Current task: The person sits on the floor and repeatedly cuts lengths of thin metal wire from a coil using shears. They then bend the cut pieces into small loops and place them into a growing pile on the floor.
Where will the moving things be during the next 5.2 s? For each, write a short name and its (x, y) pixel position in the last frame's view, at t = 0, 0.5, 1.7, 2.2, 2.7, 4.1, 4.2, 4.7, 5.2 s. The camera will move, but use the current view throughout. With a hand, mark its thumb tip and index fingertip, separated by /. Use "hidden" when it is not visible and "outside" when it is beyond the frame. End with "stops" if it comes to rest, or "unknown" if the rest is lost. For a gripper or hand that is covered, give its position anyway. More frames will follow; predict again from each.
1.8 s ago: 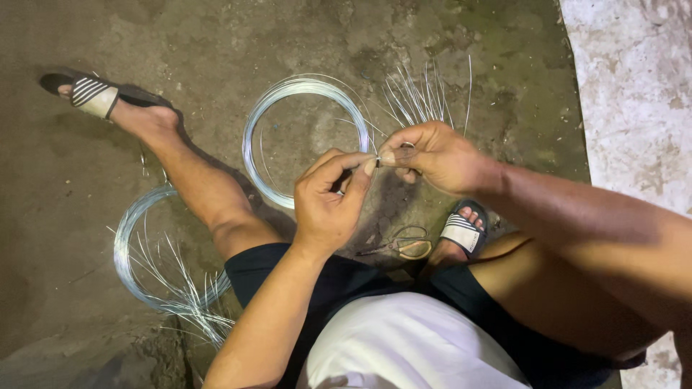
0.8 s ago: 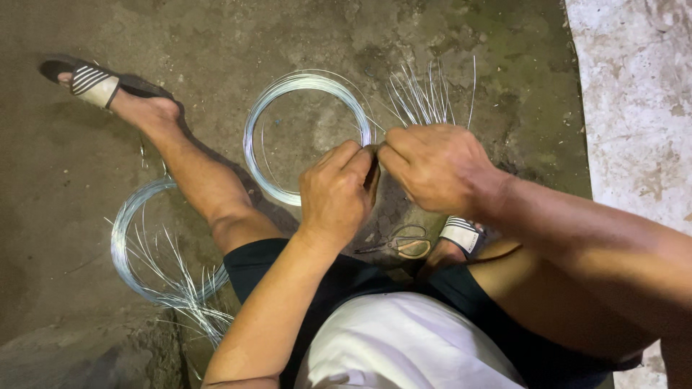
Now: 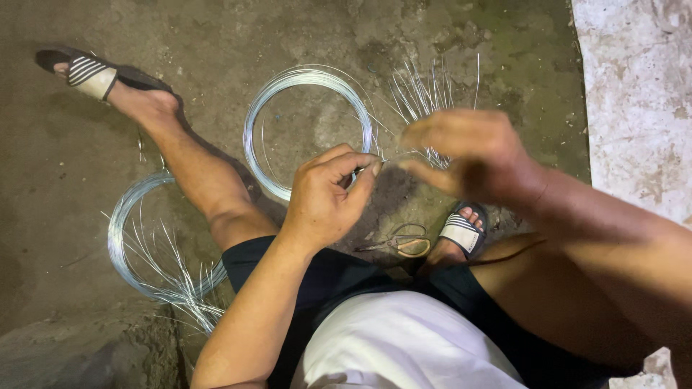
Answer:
long twisted wire piece: (385, 162) (383, 161) (386, 168) (386, 178) (391, 176) (352, 152) (348, 155) (254, 218) (236, 231)
left hand: (373, 171)/(376, 162) (374, 173)/(375, 161) (379, 179)/(378, 171) (382, 191)/(386, 180) (385, 188)/(388, 178) (282, 109)/(292, 104) (281, 110)/(291, 106) (256, 161)/(272, 161) (236, 170)/(252, 156)
right hand: (404, 160)/(404, 142) (398, 168)/(397, 157) (402, 170)/(397, 167) (399, 175)/(396, 182) (396, 172)/(393, 179) (402, 179)/(404, 175) (400, 185)/(403, 182) (439, 229)/(433, 216) (408, 230)/(399, 219)

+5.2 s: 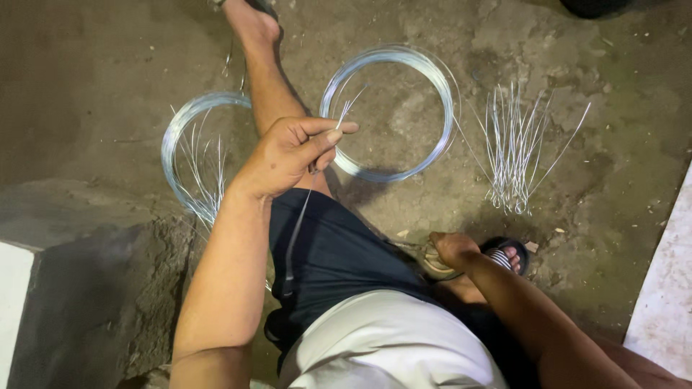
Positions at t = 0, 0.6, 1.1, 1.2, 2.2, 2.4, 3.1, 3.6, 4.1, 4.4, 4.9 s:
metal shears with loop handles: (425, 255) (410, 177) (389, 168) (390, 170) (417, 243) (418, 246) (412, 272) stops
long twisted wire piece: (308, 194) (313, 195) (319, 205) (320, 206) hidden hidden hidden hidden hidden hidden hidden
left hand: (337, 137)/(356, 128) (340, 155)/(358, 135) (348, 172)/(366, 153) (347, 172)/(365, 154) (238, 182)/(217, 170) (305, 128)/(299, 118) (347, 121)/(344, 114) (346, 113)/(342, 113) (357, 112)/(359, 105) (353, 128)/(364, 120) (483, 259)/(491, 249)
right hand: (440, 255)/(436, 240) (408, 197)/(399, 187) (378, 190)/(380, 179) (378, 190)/(384, 181) (420, 250)/(426, 235) (424, 255)/(427, 235) (553, 234)/(555, 236) (532, 236)/(535, 238) (564, 231)/(570, 235) (603, 216)/(612, 222) outside

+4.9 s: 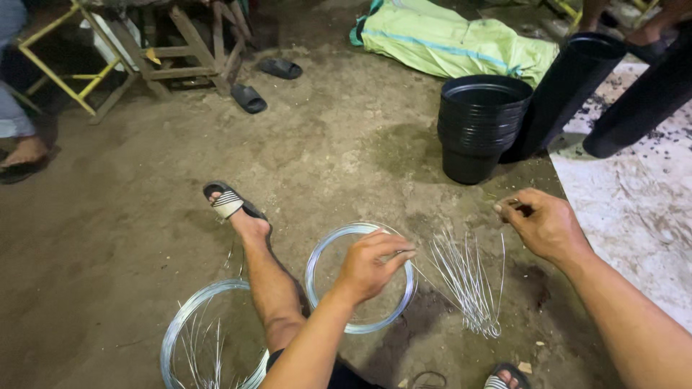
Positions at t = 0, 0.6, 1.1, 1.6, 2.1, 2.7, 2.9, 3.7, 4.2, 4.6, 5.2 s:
short thin wire piece: (502, 210) (420, 156) (397, 187) (394, 199) (398, 198) (397, 204) (397, 205) (396, 210) (390, 209) (396, 221) (391, 220)
left hand: (408, 255)/(409, 247) (391, 191)/(394, 171) (393, 200)/(394, 198) (390, 203)/(392, 201) (397, 206)/(393, 198) (390, 217)/(388, 205) (391, 215)/(389, 206) (393, 217)/(392, 213) (384, 214)/(386, 212) (392, 229)/(391, 222) (388, 221)/(386, 213)
right hand: (501, 209)/(504, 207) (425, 168)/(421, 156) (404, 194)/(407, 182) (401, 211)/(401, 169) (409, 188)/(405, 190) (413, 190)/(408, 196) (412, 191)/(407, 198) (412, 202)/(408, 203) (404, 214)/(404, 210) (407, 232)/(408, 227) (402, 230)/(401, 224)

